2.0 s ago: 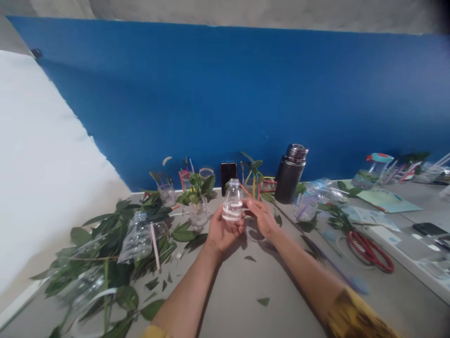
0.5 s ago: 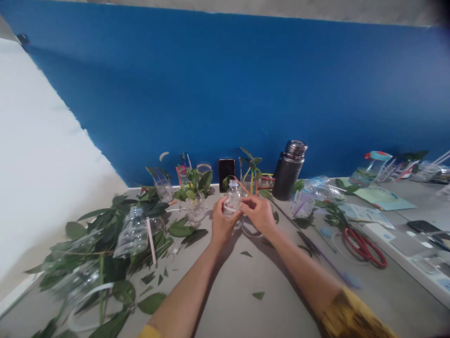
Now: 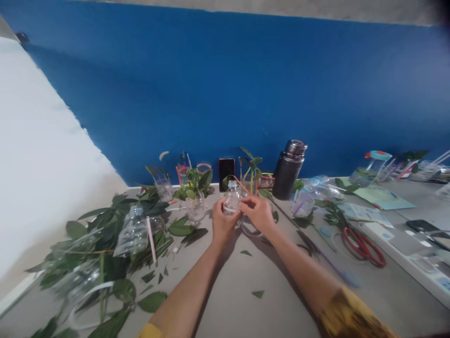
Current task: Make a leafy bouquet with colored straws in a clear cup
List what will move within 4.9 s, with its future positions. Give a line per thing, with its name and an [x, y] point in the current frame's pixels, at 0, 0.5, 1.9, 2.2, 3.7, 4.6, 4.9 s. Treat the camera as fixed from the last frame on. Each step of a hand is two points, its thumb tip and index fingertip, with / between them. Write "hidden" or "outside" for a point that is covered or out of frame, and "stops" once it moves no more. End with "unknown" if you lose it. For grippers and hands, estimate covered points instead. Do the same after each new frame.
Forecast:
clear plastic bottle top: [233, 199] [232, 200] [224, 197] [234, 200] [243, 211] stops
white tape backing strip: [231, 209] [230, 210] [226, 205] [233, 209] [240, 220] stops
left hand: [240, 210]/[229, 200] [239, 210]/[228, 201] [234, 206]/[224, 200] [238, 211]/[228, 198] [232, 177]/[217, 173] stops
right hand: [240, 204]/[239, 203] [241, 205]/[238, 204] [252, 199]/[250, 202] [244, 209]/[240, 199] [243, 212]/[239, 207] stops

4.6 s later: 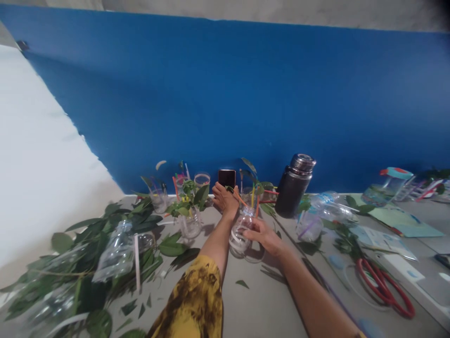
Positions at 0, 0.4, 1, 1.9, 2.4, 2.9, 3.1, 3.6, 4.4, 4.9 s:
orange straw with leaf: [243, 203] [243, 202] [243, 203] [243, 203] [242, 203] [239, 203] [236, 200] [249, 200] [250, 202] [254, 204]
left hand: [234, 186]/[218, 182] [234, 186]/[218, 182] [228, 199]/[212, 190] [225, 196]/[219, 193] [218, 192]/[222, 196] [214, 195]/[217, 193] [221, 194]/[226, 196] [249, 202]/[247, 193] [252, 207]/[248, 195] [248, 208]/[251, 203]

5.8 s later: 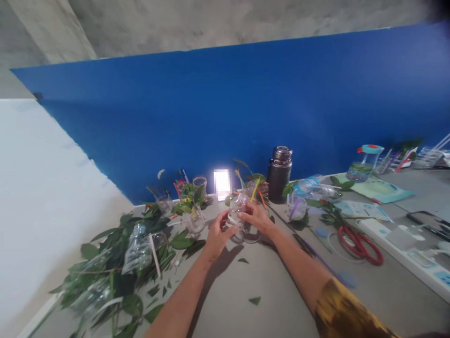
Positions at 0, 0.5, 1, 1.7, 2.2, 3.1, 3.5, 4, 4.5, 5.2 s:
clear plastic bottle top: [237, 212] [232, 217] [230, 212] [232, 212] [233, 210] [233, 212] [232, 212] [232, 211] [232, 211] [227, 210]
left hand: [238, 225]/[233, 212] [232, 224]/[232, 217] [227, 220]/[230, 214] [236, 225]/[228, 211] [223, 217]/[223, 216] [223, 221]/[223, 222] [222, 220]/[223, 221] [221, 220]/[222, 221] [219, 219]/[220, 219] [225, 219]/[228, 214]
right hand: [236, 216]/[234, 207] [250, 196]/[250, 205] [236, 211]/[235, 208] [234, 215]/[231, 209] [230, 221]/[232, 209] [227, 225]/[231, 214] [227, 225]/[231, 214] [226, 224]/[231, 214] [227, 224]/[230, 213] [234, 210]/[230, 209]

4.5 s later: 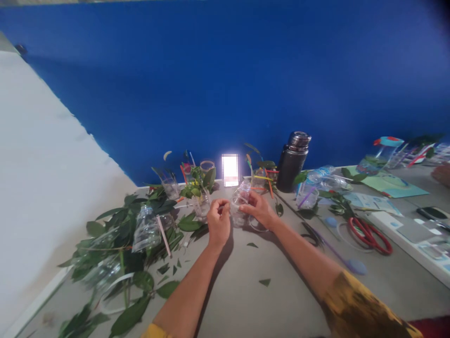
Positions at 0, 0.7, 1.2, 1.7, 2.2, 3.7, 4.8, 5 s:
clear plastic bottle top: [243, 196] [238, 195] [234, 194] [245, 188] stops
white tape backing strip: hidden [238, 204] [236, 204] [243, 200] stops
left hand: [229, 204]/[229, 203] [236, 204]/[238, 199] [234, 204]/[236, 200] [236, 203]/[232, 205] [235, 205]/[234, 205] [232, 206]/[236, 206] [232, 208]/[235, 207] [233, 209]/[236, 211]
right hand: [238, 208]/[239, 198] [247, 195]/[240, 194] [243, 197]/[243, 197] [247, 197]/[241, 193] [238, 201]/[244, 193] stops

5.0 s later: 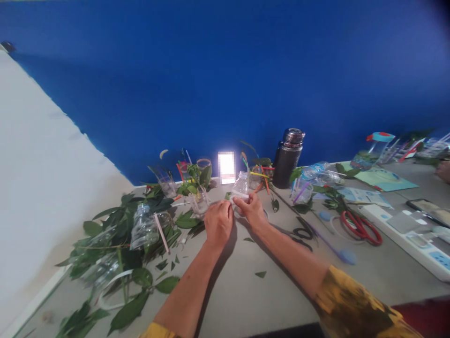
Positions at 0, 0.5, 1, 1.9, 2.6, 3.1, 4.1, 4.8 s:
clear plastic bottle top: [240, 187] [240, 185] [249, 178] [240, 182] [233, 183] [231, 181] [248, 186] [236, 185]
white tape backing strip: [239, 195] [239, 192] [236, 194] [239, 195] [235, 198] [241, 197] [259, 180] [260, 195]
left hand: [229, 206]/[232, 208] [228, 204]/[228, 204] [225, 203]/[224, 203] [233, 198]/[234, 203] [227, 198]/[225, 199] [235, 201]/[236, 202] [235, 208]/[234, 208] [231, 201]/[230, 202]
right hand: [233, 197]/[242, 195] [236, 194]/[241, 191] [260, 178]/[244, 182] [242, 191]/[240, 185] [238, 193]/[241, 198] [256, 199]/[257, 205] [263, 161]/[268, 167] [282, 190]/[283, 196]

